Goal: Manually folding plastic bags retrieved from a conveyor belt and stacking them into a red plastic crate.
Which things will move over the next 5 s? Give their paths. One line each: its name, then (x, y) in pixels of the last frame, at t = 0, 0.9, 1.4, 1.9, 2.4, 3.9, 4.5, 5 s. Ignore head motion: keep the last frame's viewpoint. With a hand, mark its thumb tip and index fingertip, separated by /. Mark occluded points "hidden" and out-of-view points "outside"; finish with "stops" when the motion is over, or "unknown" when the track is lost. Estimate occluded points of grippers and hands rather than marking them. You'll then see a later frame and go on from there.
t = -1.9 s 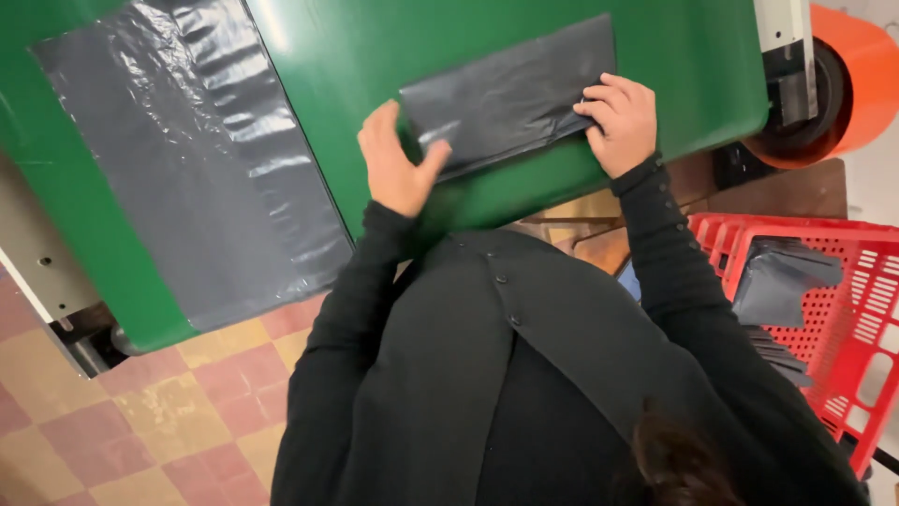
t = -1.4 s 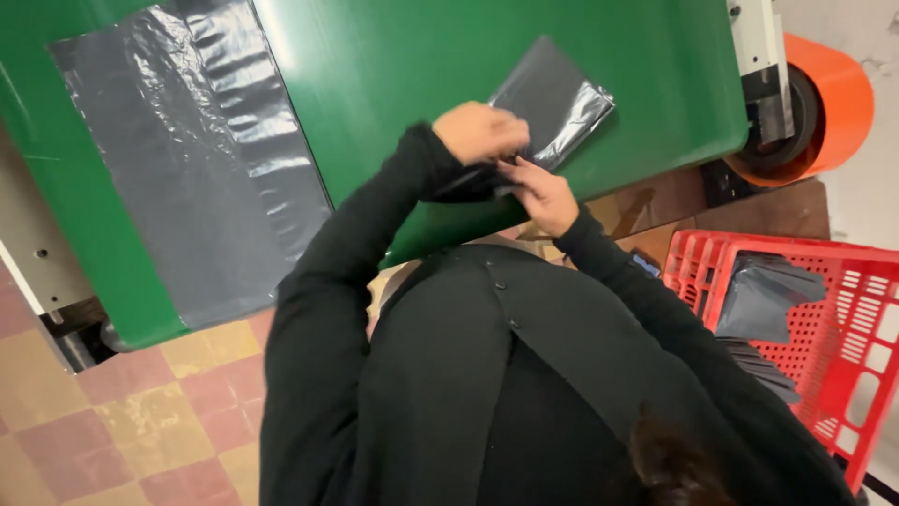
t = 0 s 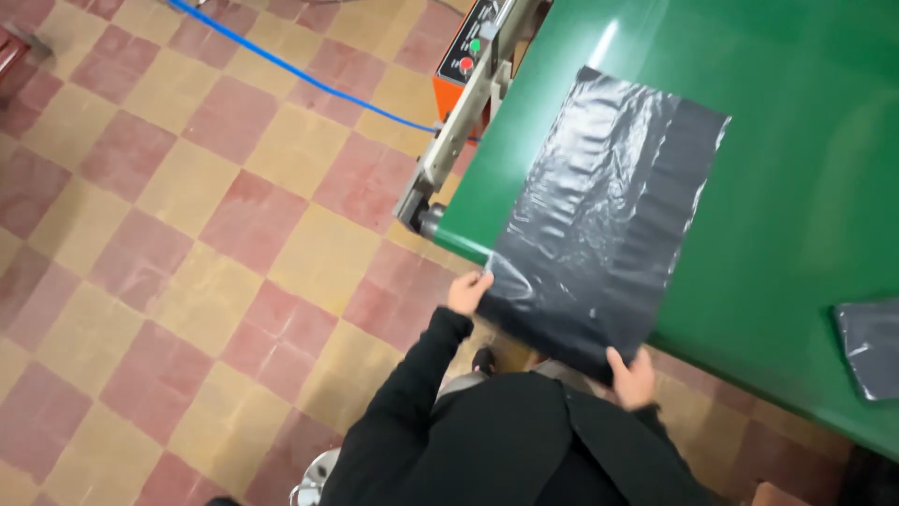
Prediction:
dark grey plastic bag: (872, 349) (872, 349) (872, 349) (872, 349) (872, 349) outside outside outside
dark grey plastic bag: (607, 222) (625, 166) (625, 165) (614, 191) (636, 241) outside outside outside
left hand: (492, 277)/(482, 289) (566, 133)/(559, 132) (578, 133)/(603, 156) (542, 205)/(539, 166) (617, 211)/(598, 238) outside outside outside
right hand: (612, 349)/(622, 341) (701, 150)/(719, 138) (689, 147)/(694, 136) (647, 253)/(647, 234) (597, 292)/(594, 281) outside outside outside

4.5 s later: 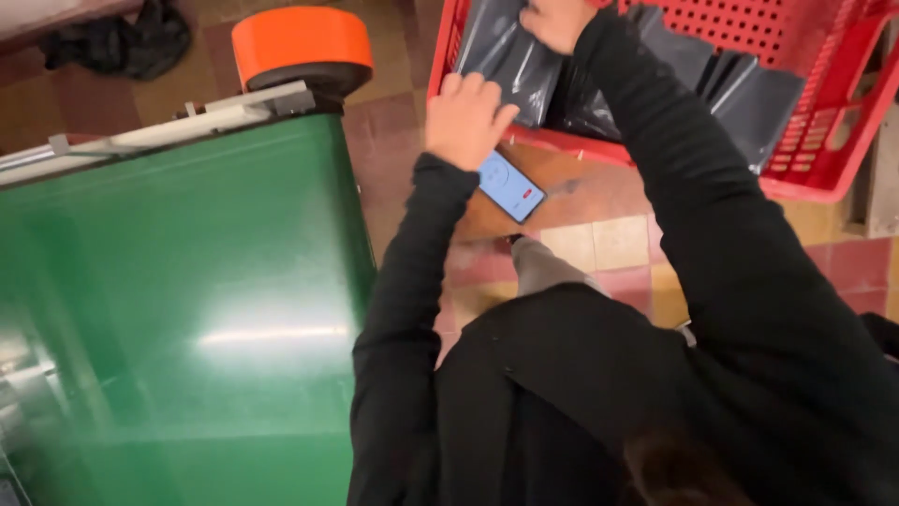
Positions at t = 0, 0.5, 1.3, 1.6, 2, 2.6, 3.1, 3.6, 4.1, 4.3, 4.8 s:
dark grey plastic bag: (513, 63) (479, 59) hidden hidden hidden hidden hidden hidden hidden hidden hidden
dark grey plastic bag: (513, 56) (477, 53) (493, 99) stops
dark grey plastic bag: hidden hidden hidden outside outside (229, 428) (236, 387) (249, 348) (246, 395) (252, 394) (264, 379)
left hand: (513, 110)/(491, 103) (502, 105)/(479, 90) (408, 452)/(403, 459) (417, 486)/(405, 494) (407, 443)/(365, 449) (388, 358)/(384, 349) (229, 412)/(237, 402) (216, 392)/(220, 393) (265, 426)/(277, 375) (274, 433)/(283, 398) (347, 381)/(344, 385)
right hand: (520, 18)/(527, 11) (472, 36)/outside (356, 344)/(352, 335) (369, 318)/(372, 305) (372, 322)/(373, 310) (404, 298)/(386, 285) (239, 281)/(207, 273) (214, 287)/(180, 278) (255, 329)/(249, 336) (298, 313)/(289, 324) (338, 390)/(309, 399)

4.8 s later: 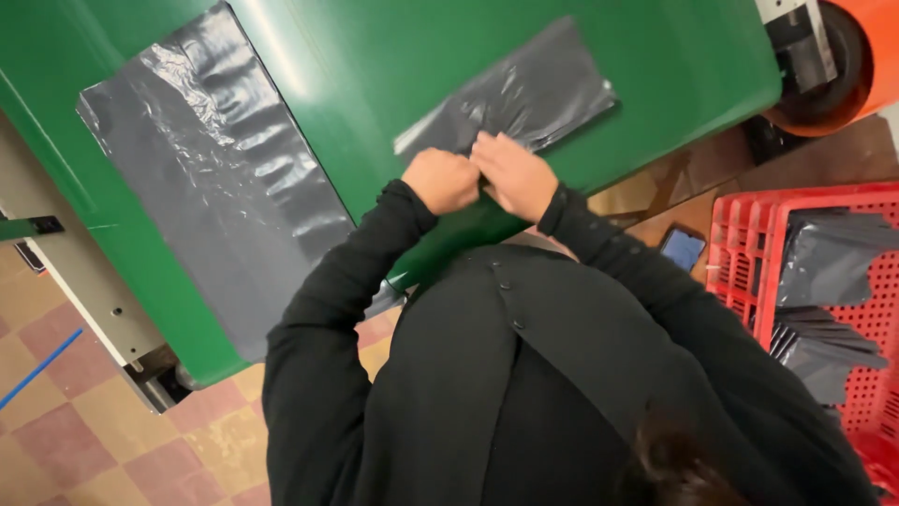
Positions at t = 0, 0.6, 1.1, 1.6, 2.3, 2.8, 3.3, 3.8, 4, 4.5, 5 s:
dark grey plastic bag: (513, 101) (533, 99) (501, 135) (501, 135) (501, 135) (501, 135) (501, 135) (501, 135) (501, 135) (501, 135) (524, 115)
dark grey plastic bag: (218, 176) (218, 176) (264, 219) (287, 232) (270, 155) (253, 173) (256, 220) (288, 230) (319, 215) (329, 198) (527, 107)
left hand: (472, 181)/(462, 178) (497, 88)/(470, 96) (333, 320)/(344, 337) (282, 376)/(288, 385) (147, 172)/(132, 168) (177, 180)/(216, 159) (133, 267)/(160, 234) (273, 320)/(278, 309) (255, 212)/(281, 235) (278, 204)/(260, 204) (501, 68)/(478, 61)
right hand: (490, 186)/(475, 156) (569, 127)/(555, 119) (464, 274)/(459, 275) (419, 325)/(419, 282) (236, 42)/(268, 52) (234, 94)/(226, 80) (303, 240)/(288, 239) (282, 311)/(250, 302) (325, 282)/(311, 270) (354, 218)/(362, 210) (587, 97)/(591, 100)

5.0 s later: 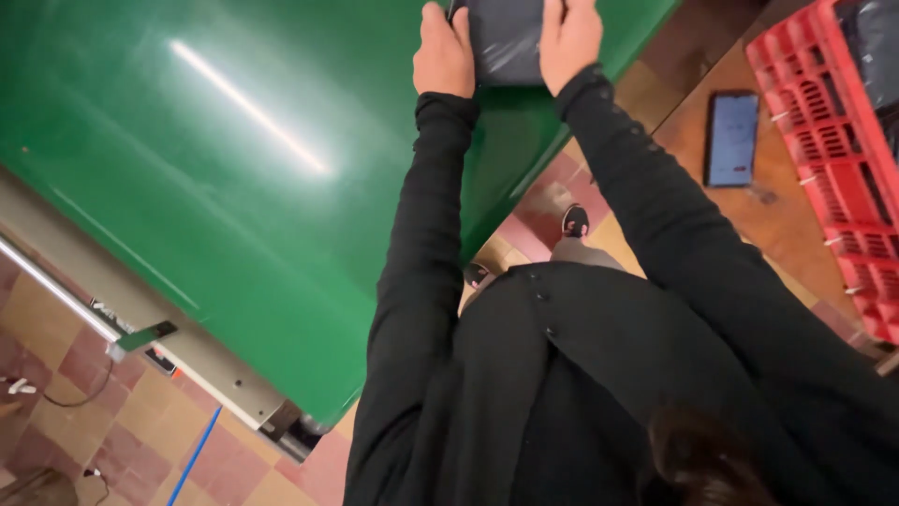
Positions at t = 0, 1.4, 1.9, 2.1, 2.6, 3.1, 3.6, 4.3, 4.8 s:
dark grey plastic bag: (506, 48) outside outside hidden hidden hidden hidden hidden hidden
dark grey plastic bag: (506, 39) outside outside outside hidden hidden hidden hidden hidden
dark grey plastic bag: hidden hidden hidden hidden hidden (350, 49) (484, 56) (468, 6) (460, 19)
left hand: (464, 11)/(443, 18) outside outside/(896, 317) outside (545, 274)/(533, 262) (523, 302)/(492, 268) (535, 175)/(533, 149) (386, 39)/(380, 43) (400, 56)/(365, 52)
right hand: outside outside outside outside (598, 159)/(572, 173) (592, 136)/(567, 142) (645, 104)/(604, 104) outside outside

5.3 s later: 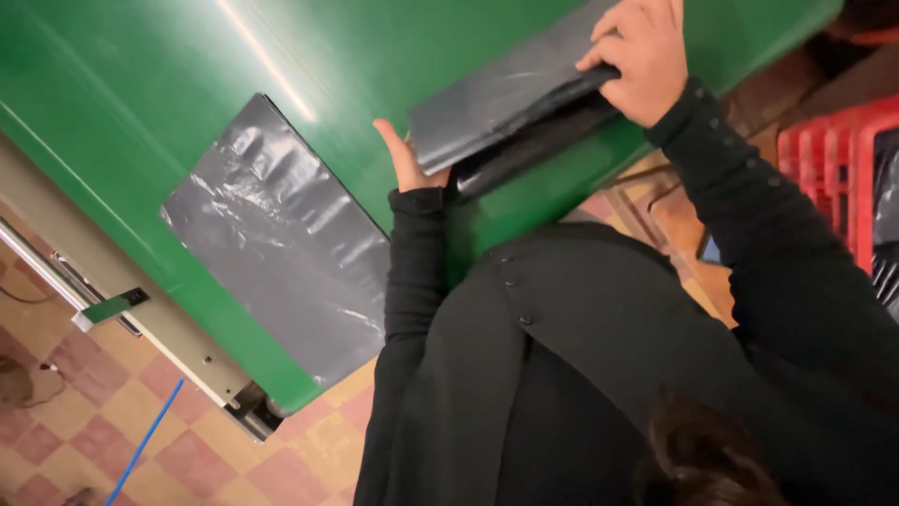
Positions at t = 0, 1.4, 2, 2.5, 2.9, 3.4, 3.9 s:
dark grey plastic bag: (517, 101) (570, 92) (561, 92) stops
dark grey plastic bag: (278, 236) (278, 236) (324, 227) (290, 306) (275, 213) (274, 213) (294, 257)
left hand: (380, 121)/(437, 99) (520, 93)/(493, 96) (348, 364)/(337, 360) (292, 401)/(281, 388) (198, 280)/(197, 276) (210, 267)/(177, 266) (204, 296)/(235, 259)
right hand: (594, 69)/(597, 66) (634, 112)/(618, 117) (468, 276)/(475, 272) (425, 314)/(396, 312) (278, 141)/(268, 157) (263, 136)/(245, 97) (335, 258)/(316, 265)

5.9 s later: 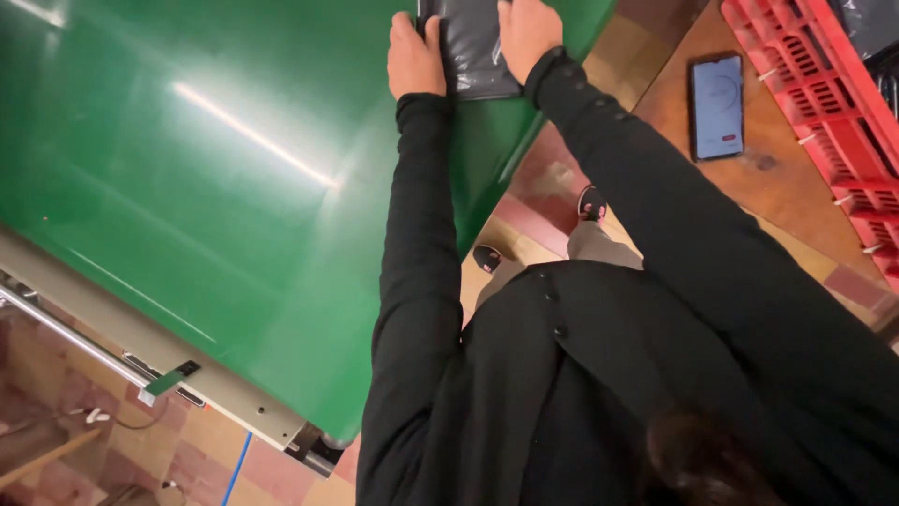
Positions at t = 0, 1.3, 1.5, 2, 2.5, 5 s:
dark grey plastic bag: (473, 56) outside outside hidden hidden hidden
dark grey plastic bag: (472, 48) outside outside outside outside hidden
left hand: (440, 16)/(411, 15) outside outside (844, 246)/(861, 213) (511, 285)/(488, 263) (318, 132)/(366, 91)

